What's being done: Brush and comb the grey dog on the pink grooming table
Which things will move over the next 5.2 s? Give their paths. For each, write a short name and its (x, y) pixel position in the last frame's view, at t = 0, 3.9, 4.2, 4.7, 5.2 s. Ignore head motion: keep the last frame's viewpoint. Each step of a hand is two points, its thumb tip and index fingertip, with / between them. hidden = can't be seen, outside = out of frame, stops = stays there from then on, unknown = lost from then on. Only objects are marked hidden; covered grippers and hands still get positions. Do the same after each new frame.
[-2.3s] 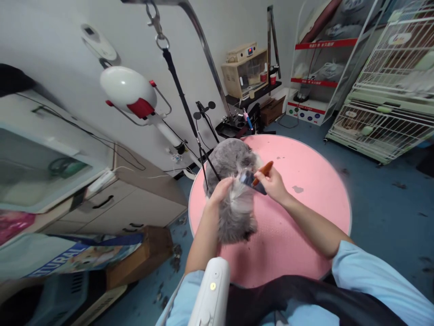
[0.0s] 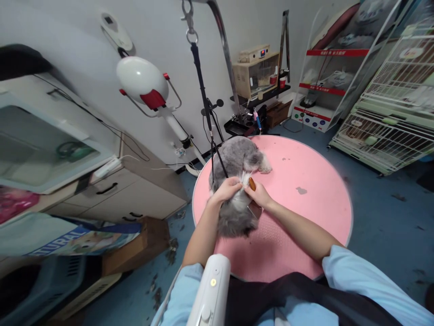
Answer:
slicker brush with orange wooden handle: (251, 185) (267, 175) (255, 186) (252, 185) (238, 182)
left hand: (247, 185)/(243, 186) (234, 169)/(242, 177) (245, 208)/(243, 194) (216, 201)/(215, 193) (210, 202)/(213, 202)
right hand: (243, 186)/(247, 188) (257, 177)/(259, 176) (259, 176)/(262, 178) (250, 177)/(250, 178) (233, 180)/(234, 180)

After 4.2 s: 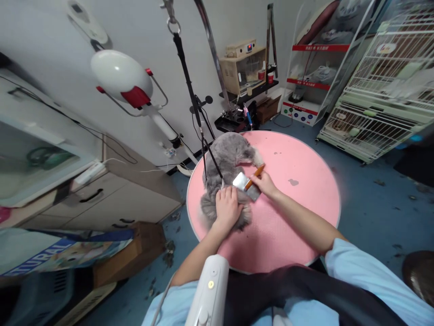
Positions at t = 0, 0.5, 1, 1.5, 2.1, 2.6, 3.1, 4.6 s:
slicker brush with orange wooden handle: (250, 182) (246, 181) (232, 179) (231, 172) (238, 165) (229, 173) stops
left hand: (241, 204)/(238, 191) (212, 199)/(210, 192) (205, 201)/(208, 202) (211, 193)/(211, 193) (220, 194)/(218, 178) (217, 197)/(216, 179) (216, 197)/(216, 184) (214, 198)/(215, 184)
right hand: (252, 171)/(256, 173) (244, 173)/(244, 175) (227, 177)/(228, 177) (230, 170)/(232, 171) (235, 169)/(237, 168) (232, 170)/(234, 169) stops

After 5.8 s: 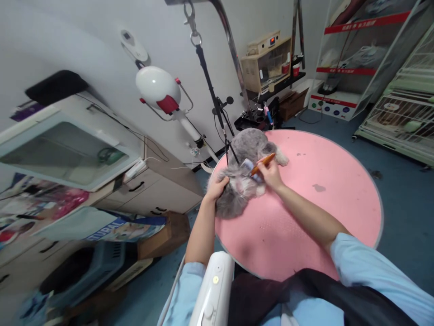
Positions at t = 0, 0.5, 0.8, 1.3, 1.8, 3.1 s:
slicker brush with orange wooden handle: (255, 169) (257, 191) (263, 191) (288, 183) (307, 182) (282, 210)
fluffy grey dog: (241, 170) (245, 170) (247, 170) (250, 170) (252, 173) hidden
right hand: (257, 162)/(260, 163) (260, 175)/(262, 175) (263, 172)/(267, 170) (301, 172)/(305, 174) (299, 179)/(301, 182) (292, 203)/(296, 205)

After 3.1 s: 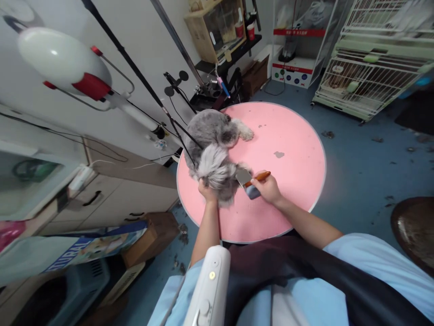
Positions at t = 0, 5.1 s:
slicker brush with orange wooden handle: (250, 183) (253, 153)
right hand: (257, 175)/(262, 176) (246, 147)/(251, 150)

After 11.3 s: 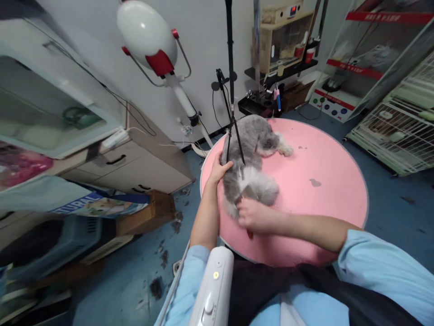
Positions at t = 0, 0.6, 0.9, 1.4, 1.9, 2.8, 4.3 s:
slicker brush with orange wooden handle: (247, 205) (250, 190) (252, 180) (263, 230) (265, 180) (256, 221) (259, 191)
fluffy grey dog: (245, 163) (251, 153) (252, 153) (256, 159) (253, 152) (255, 159) (249, 158)
left hand: (232, 161)/(224, 151) (233, 161)/(225, 156) (232, 159)/(225, 156) (270, 166)/(262, 164) (268, 166)/(260, 164) (262, 173)/(258, 172) (251, 174)/(249, 177)
right hand: (237, 225)/(245, 224) (241, 215)/(246, 216) (243, 211)/(250, 211) (255, 235)/(262, 235) (250, 214)/(258, 217) (251, 233)/(259, 229) (253, 229)/(260, 229)

